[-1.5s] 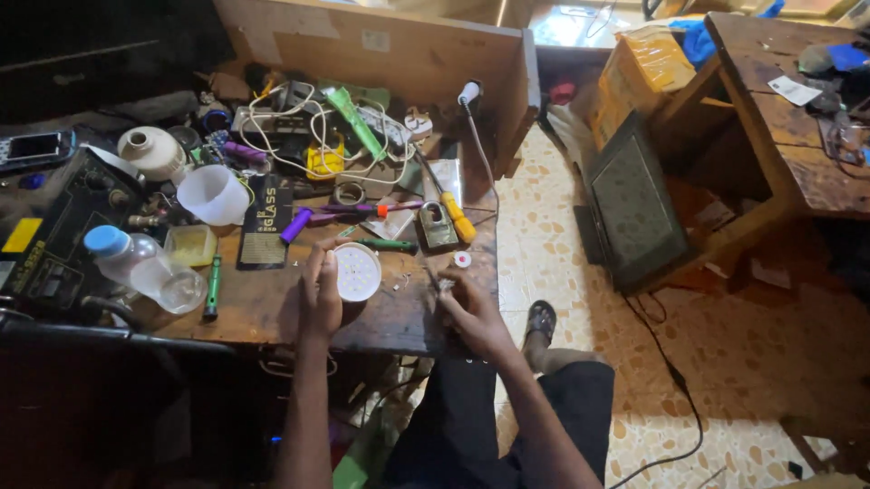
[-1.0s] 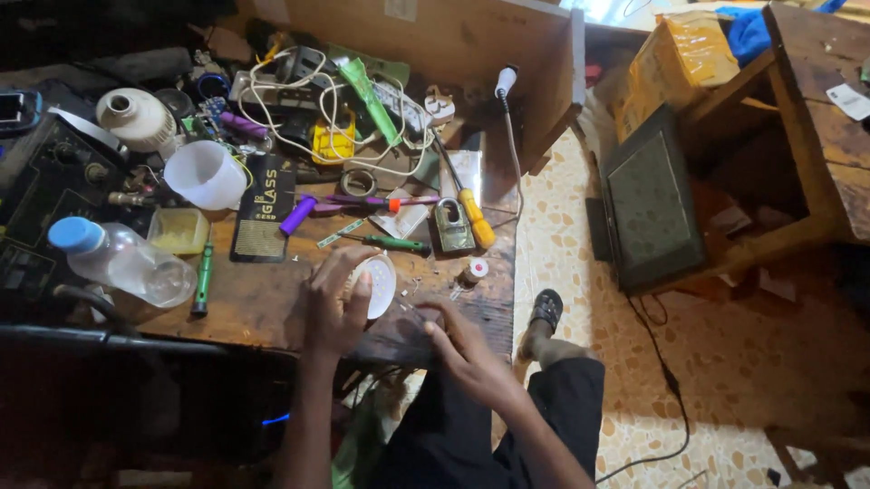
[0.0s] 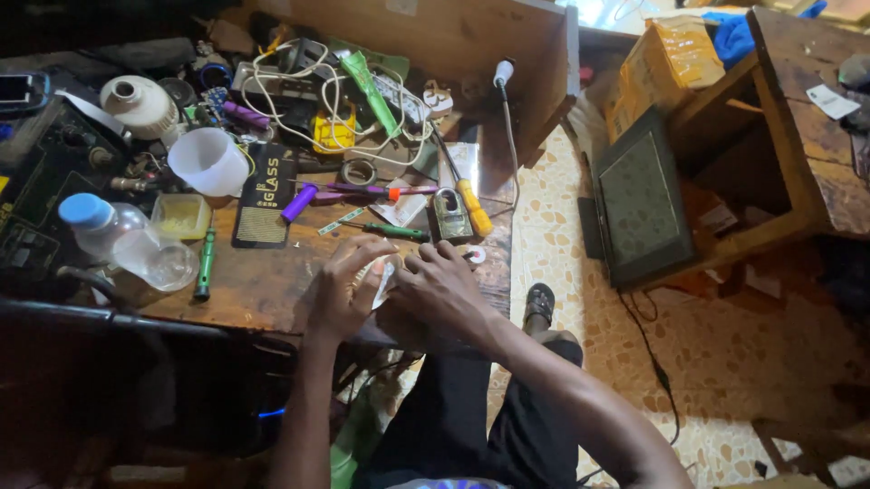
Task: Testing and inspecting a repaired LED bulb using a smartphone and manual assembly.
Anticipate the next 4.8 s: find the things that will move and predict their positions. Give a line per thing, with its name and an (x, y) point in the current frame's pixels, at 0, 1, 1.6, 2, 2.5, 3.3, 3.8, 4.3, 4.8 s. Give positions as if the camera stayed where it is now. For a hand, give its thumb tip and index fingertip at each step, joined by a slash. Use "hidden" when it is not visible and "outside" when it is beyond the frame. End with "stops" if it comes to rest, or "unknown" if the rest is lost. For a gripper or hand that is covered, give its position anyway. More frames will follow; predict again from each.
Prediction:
white LED bulb without cover: (377, 281) (378, 281) (378, 279) (377, 277) (378, 271) (346, 273) (347, 273) (346, 276) (337, 275)
metal tweezers: hidden hidden (402, 286) hidden hidden (372, 261) (370, 287) (358, 309) (336, 305)
left hand: (379, 263)/(396, 250) (370, 256)/(393, 249) (363, 253)/(389, 244) (356, 253)/(384, 243) (361, 256)/(372, 237) (259, 259)/(352, 233) (263, 256)/(353, 234) (259, 252)/(342, 239) (241, 265)/(335, 238)
right hand: (391, 291)/(397, 272) (381, 304)/(401, 297) (396, 294)/(414, 291) (493, 264)/(496, 248) (482, 267)/(478, 247) (385, 266)/(391, 264) (380, 307)/(379, 291) (368, 321)/(378, 312) (342, 320)/(357, 320)

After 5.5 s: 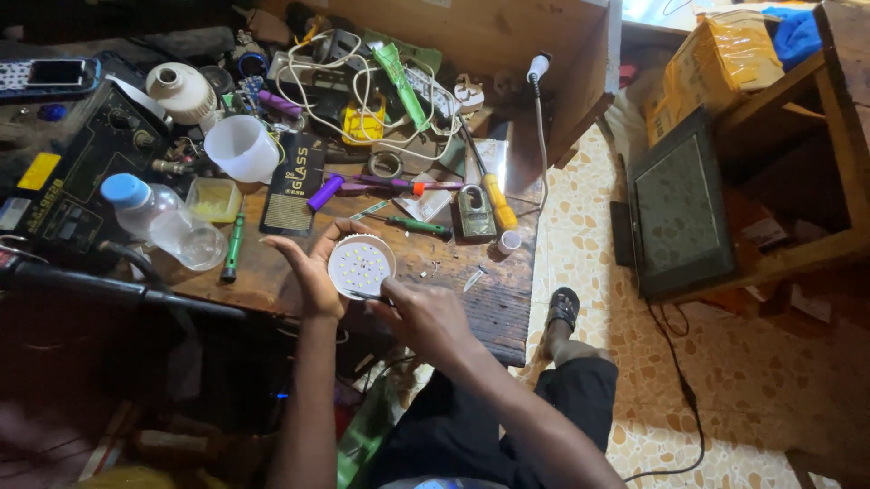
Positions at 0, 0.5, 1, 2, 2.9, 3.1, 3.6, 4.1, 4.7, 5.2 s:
white LED bulb without cover: (362, 266) (361, 262) (361, 258) (396, 265) (391, 265) (389, 261) (393, 265) (393, 268) (396, 267) (390, 264)
metal tweezers: (371, 296) (364, 286) (364, 283) (397, 274) (397, 271) (393, 268) (401, 266) (401, 271) (408, 263) (398, 265)
left hand: (267, 239)/(361, 228) (271, 235)/(360, 223) (274, 236)/(362, 222) (409, 299)/(390, 236) (395, 289)/(383, 232) (398, 289)/(386, 232) (405, 294)/(394, 237) (405, 293)/(392, 237) (418, 301)/(399, 237) (408, 295)/(391, 233)
right hand: (374, 307)/(390, 300) (366, 297)/(389, 296) (363, 294)/(387, 292) (389, 280)/(392, 276) (382, 272)/(390, 269) (381, 270)/(392, 266) (390, 269)/(400, 266) (390, 274)/(400, 272) (398, 269)/(408, 271) (386, 270)/(399, 269)

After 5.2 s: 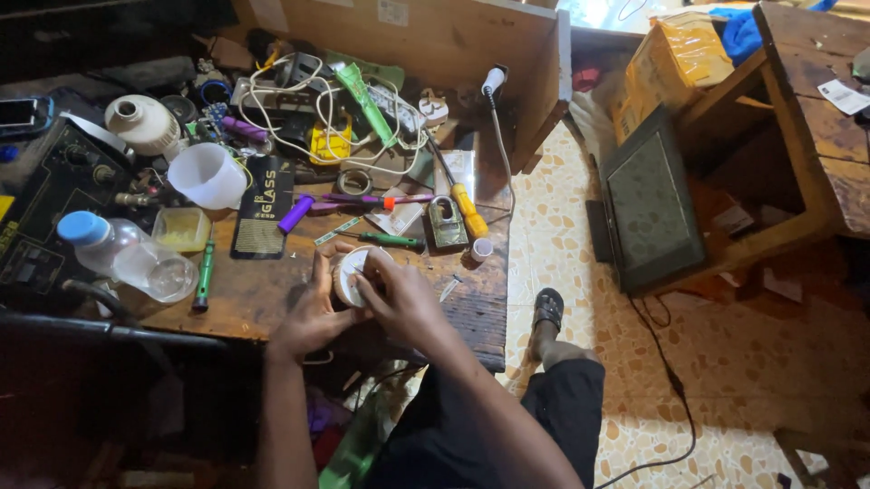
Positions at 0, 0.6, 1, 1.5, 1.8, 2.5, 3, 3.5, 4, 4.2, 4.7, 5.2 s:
white LED bulb without cover: (357, 276) (358, 276) (357, 275) (356, 270) (356, 275) (356, 273) (357, 268) (346, 283) (339, 279) (342, 278) (347, 275) (353, 277)
metal tweezers: (366, 276) (369, 272) (369, 269) (371, 265) (369, 266) (373, 262) (384, 268) (414, 267) (382, 266) (380, 264) (387, 260) (388, 267)
left hand: (378, 305)/(357, 245) (388, 308)/(360, 245) (385, 305)/(355, 244) (388, 309)/(358, 244) (394, 310)/(364, 248) (388, 305)/(354, 246) (356, 279)/(356, 263) (328, 263)/(329, 282) (270, 258)/(278, 257) (302, 257)/(290, 256) (301, 259)/(332, 241) (321, 246)/(340, 248)
right hand: (353, 282)/(367, 280) (364, 280)/(369, 274) (361, 274)/(369, 275) (361, 269)/(369, 269) (361, 274)/(370, 271) (367, 263)/(375, 262) (378, 275)/(382, 272) (396, 274)/(395, 263) (367, 272)/(362, 258) (367, 269)/(364, 257) (377, 260)/(369, 255) (379, 276)/(377, 260)

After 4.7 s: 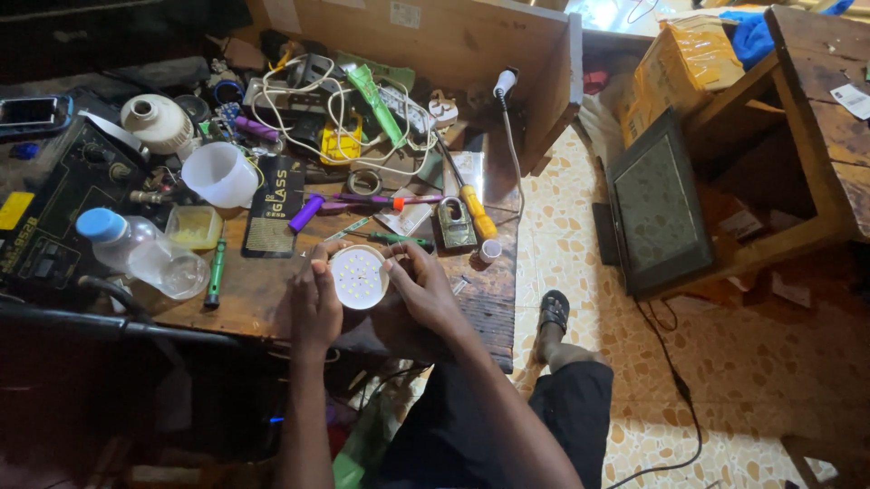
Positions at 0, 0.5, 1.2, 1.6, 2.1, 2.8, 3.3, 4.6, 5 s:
white LED bulb without cover: (357, 276) (363, 277) (365, 272) (366, 275) (373, 277) (371, 277) (373, 283) (364, 298) (365, 298)
metal tweezers: (397, 261) (398, 268) (395, 262) (422, 264) (408, 295) (402, 300) (425, 291) (397, 302) (393, 297)
left hand: (313, 259)/(343, 242) (332, 247)/(350, 249) (335, 243)/(353, 246) (338, 242)/(352, 249) (359, 263)/(366, 249) (348, 252)/(371, 245) (357, 267)/(345, 265) (341, 284)/(360, 266) (343, 284)/(360, 266)
right hand: (387, 261)/(379, 256) (389, 277)/(388, 261) (386, 267)/(387, 257) (411, 275)/(410, 266) (413, 305)/(410, 298) (399, 310)/(397, 301) (425, 297)/(415, 285) (400, 313)/(396, 313) (393, 308)/(399, 309)

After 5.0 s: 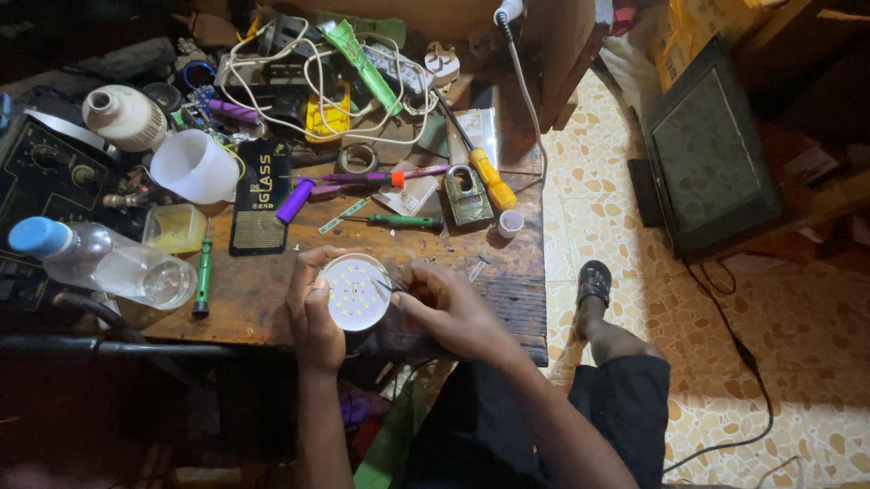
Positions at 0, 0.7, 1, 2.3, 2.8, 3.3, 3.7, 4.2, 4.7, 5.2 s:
right hand: (394, 300)/(401, 300) (396, 302)/(387, 285) (399, 297)/(390, 283) (386, 294)/(385, 285) (386, 288)/(386, 274) (390, 284)/(390, 273) (386, 282)/(373, 263) (382, 279)/(375, 263) (387, 281)/(382, 266) (385, 282)/(381, 270)

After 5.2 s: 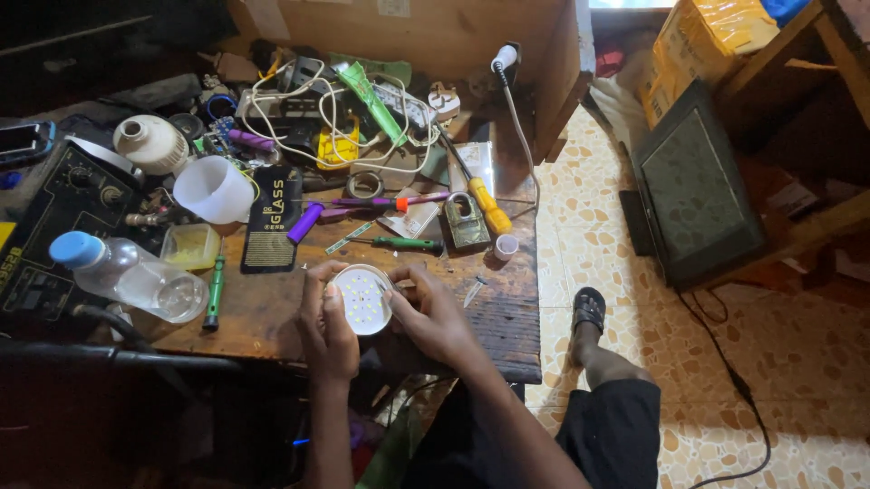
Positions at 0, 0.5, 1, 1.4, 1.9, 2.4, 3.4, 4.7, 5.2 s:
white LED bulb without cover: (362, 299) (365, 304) (363, 304) (370, 308) (377, 307) (378, 309) (383, 302) (393, 307) (393, 311)
metal tweezers: (391, 288) (394, 287) (396, 287) (394, 278) (400, 280) (404, 284) (409, 275) (420, 276) (442, 270)
left hand: (329, 288)/(347, 271) (334, 291)/(355, 274) (333, 293)/(352, 277) (346, 292)/(363, 276) (355, 297)/(366, 276) (356, 297)/(369, 275) (355, 293)/(364, 268) (367, 298)/(380, 274) (368, 300)/(381, 277)
right hand: (386, 294)/(383, 283) (385, 292)/(389, 294) (386, 291)/(389, 286) (386, 281)/(386, 278) (388, 282)/(405, 292) (388, 286)/(409, 293) (403, 273)/(409, 285) (409, 270)/(410, 282) (432, 256)/(424, 262)

